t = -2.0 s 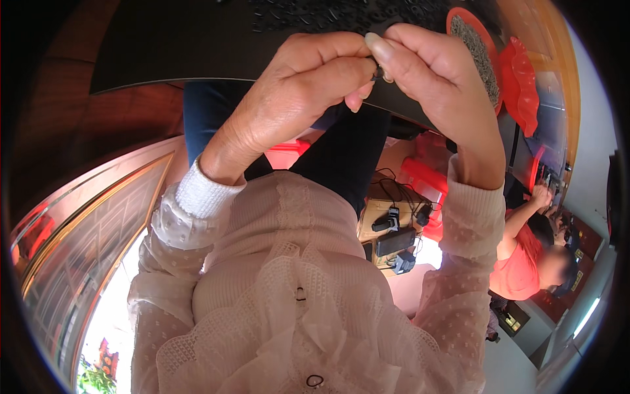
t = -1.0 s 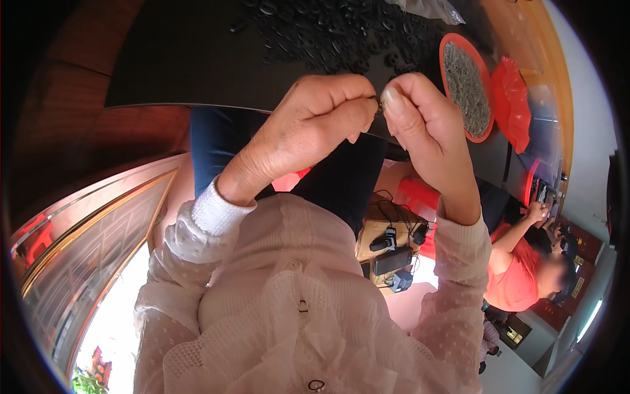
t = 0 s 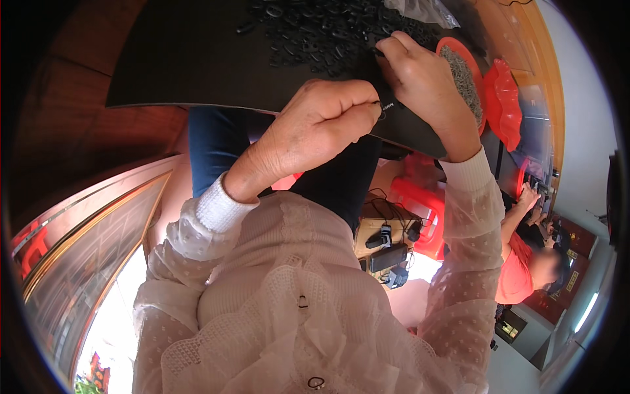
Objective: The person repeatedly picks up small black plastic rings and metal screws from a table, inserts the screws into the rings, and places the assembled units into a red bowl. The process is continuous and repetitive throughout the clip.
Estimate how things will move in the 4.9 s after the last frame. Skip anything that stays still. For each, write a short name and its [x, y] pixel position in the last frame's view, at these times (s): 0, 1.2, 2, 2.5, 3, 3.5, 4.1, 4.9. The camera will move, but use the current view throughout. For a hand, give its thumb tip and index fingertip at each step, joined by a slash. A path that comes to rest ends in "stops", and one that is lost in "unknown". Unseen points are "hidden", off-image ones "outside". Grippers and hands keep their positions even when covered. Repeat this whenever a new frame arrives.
black oval plastic shell: [379, 53] [393, 97] [390, 97] [390, 93] [387, 94] [384, 86] [385, 102] [382, 115]
left hand: [371, 111]/[366, 126] [373, 106]/[366, 123] [383, 101]/[373, 120] [383, 99]/[375, 119] [382, 101]/[376, 119] [371, 97]/[371, 111] [382, 94]/[376, 113] [358, 121]/[369, 121]
right hand: [386, 62]/[386, 51] [398, 103]/[390, 110] [397, 102]/[396, 123] [400, 92]/[398, 118] [399, 95]/[398, 114] [371, 109]/[394, 94] [366, 118]/[395, 104] [357, 130]/[396, 124]

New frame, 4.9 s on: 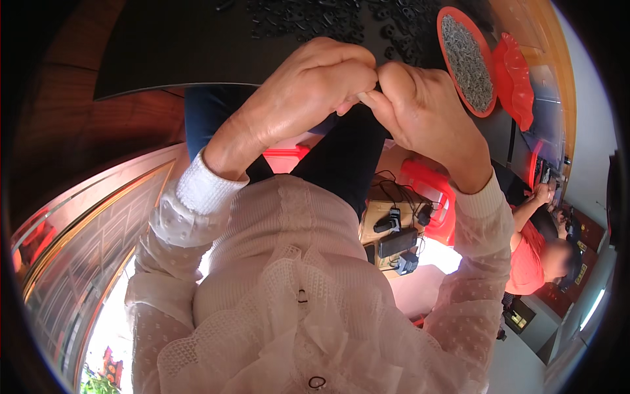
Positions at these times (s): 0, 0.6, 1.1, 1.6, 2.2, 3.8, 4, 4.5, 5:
black oval plastic shell: [378, 85] [376, 89] [371, 93] [368, 86] [374, 86] [375, 57] [375, 64] [372, 79] [369, 83]
left hand: [351, 92]/[363, 91] [359, 82]/[350, 100] [348, 95]/[344, 101] [343, 89]/[344, 88] [344, 91]/[355, 84] [362, 49]/[361, 72] [364, 48]/[358, 78] [365, 61]/[350, 90] [338, 93]/[347, 89]
right hand: [352, 102]/[395, 94] [358, 103]/[393, 88] [354, 103]/[388, 92] [358, 102]/[381, 91] [347, 98]/[384, 89] [386, 39]/[387, 76] [383, 43]/[392, 80] [374, 68]/[387, 81] [351, 98]/[378, 90]

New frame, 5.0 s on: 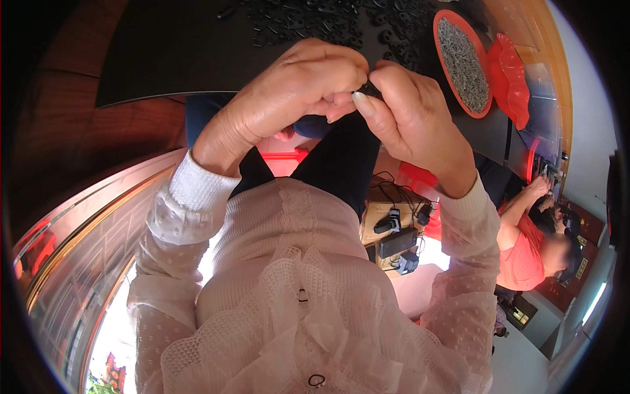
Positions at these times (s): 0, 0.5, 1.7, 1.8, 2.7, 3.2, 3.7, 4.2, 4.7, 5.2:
black oval plastic shell: [369, 89] [370, 89] [364, 78] [369, 87] [363, 99] [369, 97] [530, 74] [501, 66] stops
left hand: [340, 99]/[348, 95] [359, 77]/[359, 96] [355, 77]/[362, 85] [355, 82]/[363, 87] [348, 95]/[347, 95] [364, 94]/[344, 111] [383, 81]/[350, 110] [379, 88]/[345, 116] [367, 91]/[343, 117] [362, 106]/[337, 119]
right hand: [353, 103]/[378, 95] [364, 108]/[380, 93] [379, 100]/[378, 101] [374, 105]/[379, 98] [343, 126]/[372, 94] [373, 98]/[376, 98] [533, 76]/[523, 79] [439, 56]/[437, 46] [408, 44]/[410, 37] [387, 67]/[398, 61]

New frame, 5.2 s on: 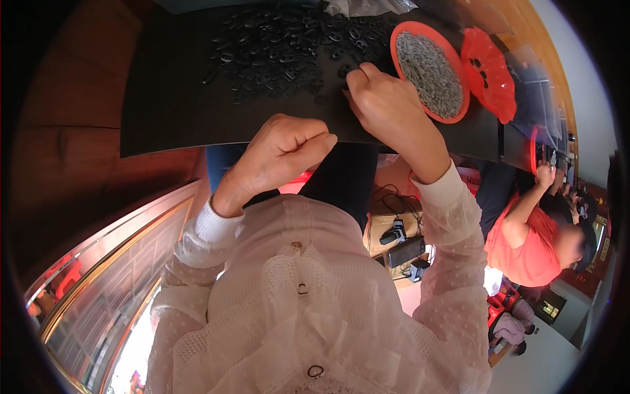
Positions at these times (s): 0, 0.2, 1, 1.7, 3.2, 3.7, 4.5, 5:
small black plastic ring insert: hidden hidden hidden [348, 73] [324, 80] [337, 73] [326, 83] [338, 101]
left hand: [327, 140]/[307, 155] [332, 141]/[303, 152] [326, 140]/[308, 151] [328, 97]/[320, 94] [326, 99]/[319, 99] [327, 85]/[325, 93] [329, 91]/[318, 109] [323, 93]/[324, 115]
right hand: [354, 95]/[363, 88] [358, 93]/[361, 86] [359, 91]/[357, 85] [354, 74]/[345, 70] [329, 80]/[340, 82] [337, 68]/[343, 82] [334, 86]/[340, 86] [332, 110]/[350, 98]

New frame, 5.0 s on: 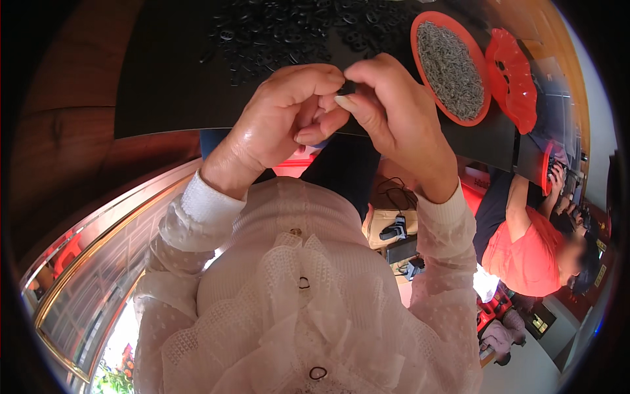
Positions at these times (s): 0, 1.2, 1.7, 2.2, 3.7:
left hand: [329, 79]/[328, 104] [335, 101]/[335, 110] [347, 98]/[339, 106] [336, 95]/[339, 103] [335, 96]/[338, 99]
right hand: [338, 99]/[359, 87] [354, 95]/[362, 103] [359, 89]/[361, 108] [432, 72]/[435, 73] [451, 68]/[456, 70]

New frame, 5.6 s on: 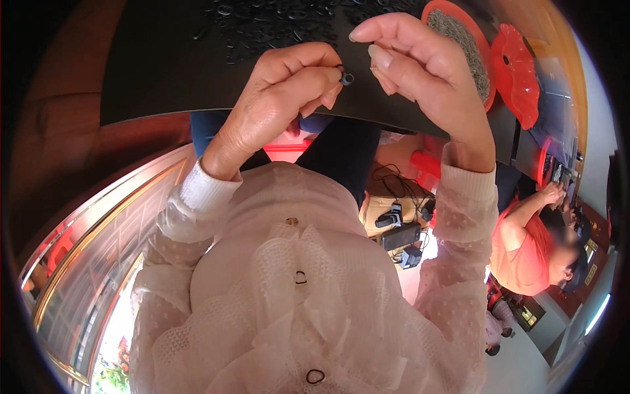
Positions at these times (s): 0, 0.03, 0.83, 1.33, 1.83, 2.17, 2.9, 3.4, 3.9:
small metal spring: [373, 68] [372, 68] [344, 72] [348, 72] [346, 78] [350, 74] [352, 78] [350, 76] [346, 71]
black oval plastic shell: hidden hidden hidden hidden hidden hidden [360, 29] [352, 25] [357, 44]
right hand: [378, 56]/[362, 43] [377, 56]/[362, 43] [350, 60]/[338, 43] [353, 67]/[353, 65] [348, 78]/[354, 80] [385, 25]/[382, 18] [368, 36]/[360, 19] [351, 30]/[348, 21] [360, 31]/[348, 43]

